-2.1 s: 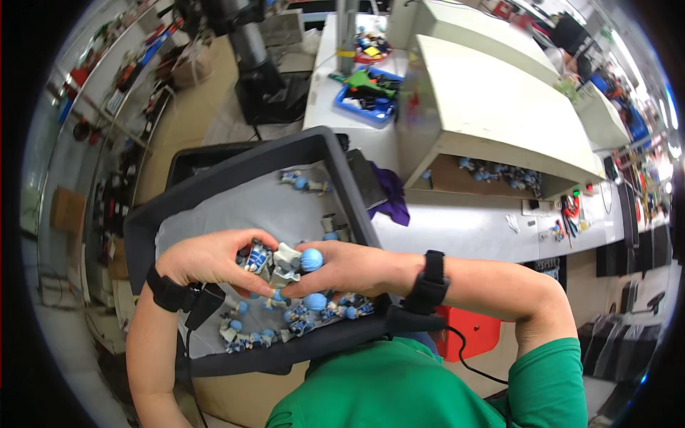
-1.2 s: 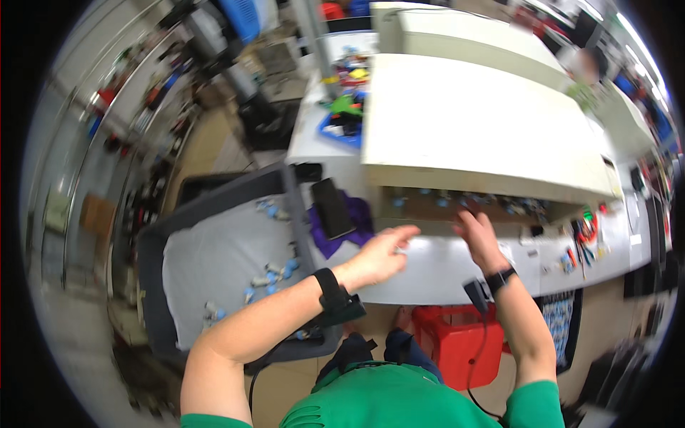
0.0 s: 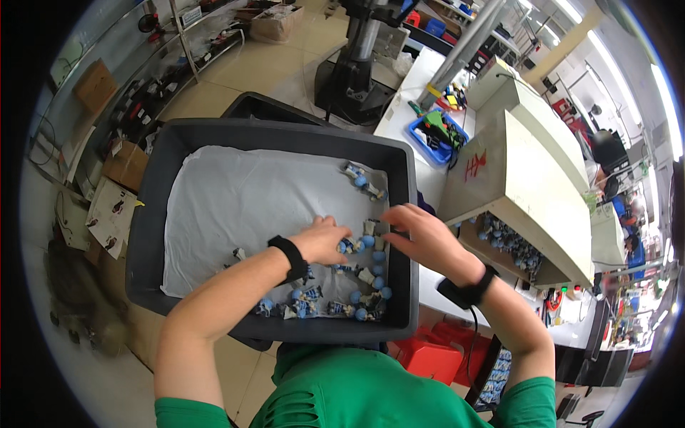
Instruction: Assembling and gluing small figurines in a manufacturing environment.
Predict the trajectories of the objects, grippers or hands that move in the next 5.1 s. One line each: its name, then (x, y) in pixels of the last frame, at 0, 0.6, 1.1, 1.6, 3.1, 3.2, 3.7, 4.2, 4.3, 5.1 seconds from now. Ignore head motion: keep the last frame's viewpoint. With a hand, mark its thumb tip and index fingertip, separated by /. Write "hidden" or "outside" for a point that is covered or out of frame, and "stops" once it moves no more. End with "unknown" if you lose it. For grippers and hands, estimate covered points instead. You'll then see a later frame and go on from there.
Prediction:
handful of blue-haired figurines: (348, 278) (348, 278) (336, 285) (336, 288) (337, 297) (336, 297) (334, 304) (347, 264) (370, 253) (500, 244)
left hand: (347, 255)/(348, 230) (310, 273)/(311, 253) (325, 293)/(321, 264) (310, 316)/(321, 281) (329, 322)/(327, 291) (330, 327)/(334, 299) (324, 330)/(333, 297) (317, 288)/(336, 256) (337, 277)/(348, 245) (487, 241)/(470, 226)
right hand: (389, 240)/(388, 219) (373, 242)/(364, 223) (350, 279)/(362, 260) (355, 298)/(369, 277) (342, 296)/(373, 294) (338, 296)/(370, 298) (334, 297)/(345, 309) (351, 257)/(340, 263) (366, 248)/(353, 249) (507, 237)/(495, 235)

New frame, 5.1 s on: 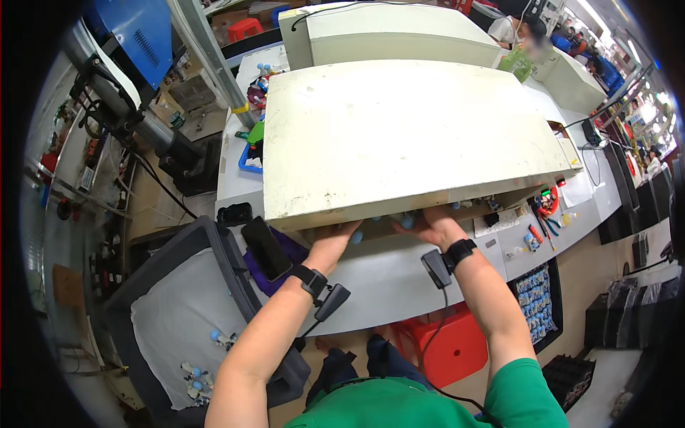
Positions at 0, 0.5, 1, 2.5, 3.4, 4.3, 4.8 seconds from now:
handful of blue-haired figurines: (198, 383) (198, 383) (198, 383) (180, 360) (384, 218) hidden hidden
handful of blue-haired figurines: hidden hidden hidden hidden (241, 338) (244, 328) (263, 342)
handful of blue-haired figurines: hidden hidden hidden hidden (209, 370) (238, 380) (234, 291)
left hand: (370, 229)/(354, 215) (267, 337)/(275, 319) (167, 374)/(165, 365) (193, 396)/(193, 385) (209, 378)/(211, 369) (233, 380)/(234, 372) (228, 298)/(230, 285)
right hand: (407, 195)/(396, 200) (421, 226)/(423, 206) (210, 383)/(184, 375) (186, 378)/(171, 350) (407, 232)/(409, 221) (260, 348)/(248, 334) (289, 371)/(269, 350)

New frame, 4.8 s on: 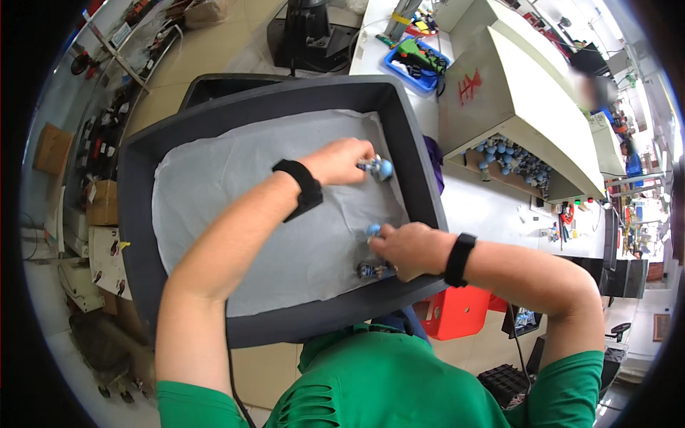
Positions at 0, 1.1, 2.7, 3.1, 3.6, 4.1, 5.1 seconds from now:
handful of blue-haired figurines: (379, 235) (397, 231) (491, 169) (491, 169) (491, 169) (491, 169) hidden
handful of blue-haired figurines: (376, 168) (383, 194) (361, 278) (351, 277) (408, 208) (492, 192) hidden
left hand: (363, 173)/(370, 160) (369, 195)/(386, 170) (355, 287)/(366, 267) (345, 292)/(348, 273) (414, 244)/(416, 200) (497, 202)/(491, 197) (193, 321)/(213, 302)
right hand: (407, 271)/(380, 246) (412, 271)/(400, 254) (466, 258)/(454, 259) (467, 253)/(458, 255) (481, 248)/(474, 248) (502, 267)/(495, 266) (414, 248)/(419, 207)

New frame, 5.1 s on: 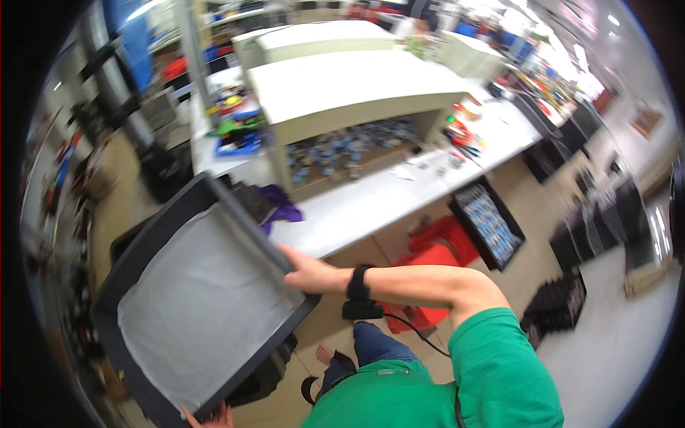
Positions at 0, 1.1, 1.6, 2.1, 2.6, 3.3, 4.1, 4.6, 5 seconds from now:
large gray plastic bin with white liner: (205, 305) (475, 300) (532, 284) (510, 233) (510, 230) (501, 229) (499, 232) (504, 242) (505, 233)
left hand: (184, 410)/(198, 395) (404, 373)/(405, 371) (497, 290)/(493, 298) (479, 224)/(475, 229) (482, 214)/(472, 224) (477, 243)/(459, 236) (496, 220)/(488, 219) (505, 224)/(486, 222) (493, 223)/(478, 214)
right hand: (288, 277)/(276, 243) (531, 354)/(533, 333) (553, 356)/(558, 350) (531, 299)/(534, 292) (531, 292)/(530, 291) (478, 286)/(474, 287) (473, 262)/(472, 267) (522, 330)/(526, 332) (541, 299)/(538, 300)

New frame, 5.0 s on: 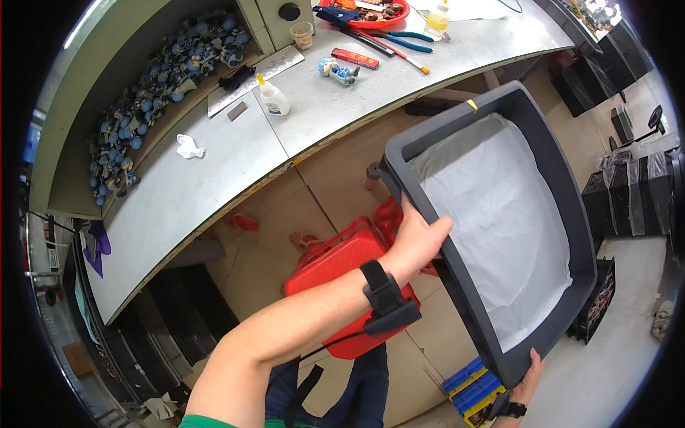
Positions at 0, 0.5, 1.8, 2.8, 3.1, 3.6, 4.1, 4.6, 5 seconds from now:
large gray plastic bin with white liner: (492, 225) (491, 214) (496, 187) stops
left hand: (449, 220)/(422, 187) (444, 183)/(411, 166) (195, 286)/(202, 280) (133, 196)/(133, 176) (120, 183)/(122, 176) (125, 167)/(119, 144) (153, 208)/(156, 174) (188, 80)/(183, 62) (197, 76)/(194, 59)
right hand: (536, 349)/(534, 342) (536, 332)/(536, 324) (381, 293)/(403, 268) (152, 147)/(143, 152) (143, 132)/(129, 133) (138, 115)/(128, 104) (223, 154)/(240, 151) (218, 174)/(238, 169) (215, 171)/(230, 167)

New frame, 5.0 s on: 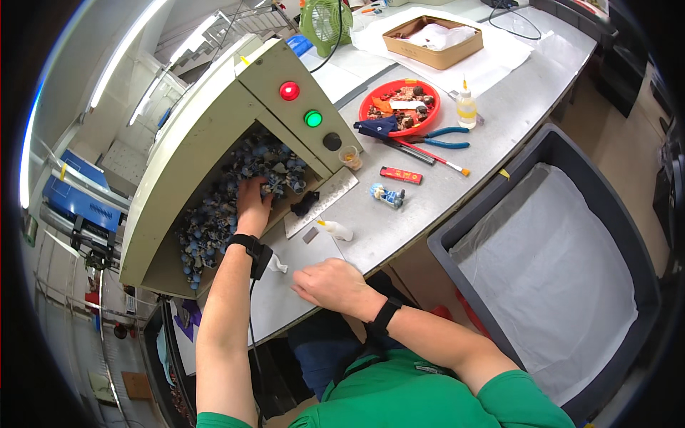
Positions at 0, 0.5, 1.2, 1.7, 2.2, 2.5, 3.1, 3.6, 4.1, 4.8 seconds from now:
small blue-haired figurine: hidden (256, 205) (289, 305) (294, 300) (298, 301) (300, 302) (289, 307) (287, 311) (294, 313) hidden
white glue bottle with yellow nozzle: (337, 230) (337, 230) (337, 230) (337, 230) (337, 230) (337, 230) (337, 230) (333, 234) (282, 298) (285, 299)
left hand: (270, 195)/(264, 181) (257, 211)/(251, 198) (276, 305)/(279, 287) (281, 302)/(286, 285) (283, 305)/(286, 288) (287, 306)/(288, 289) (289, 315)/(285, 286) (295, 325)/(283, 286) (301, 332)/(292, 288) unknown
right hand: (297, 287)/(310, 283) (302, 291)/(317, 287) (309, 303)/(308, 278) (310, 320)/(302, 301) (315, 319)/(312, 297) (318, 320)/(314, 298) (349, 279)/(349, 252) (347, 245)/(346, 226) (315, 321)/(307, 283) (315, 320)/(306, 288)

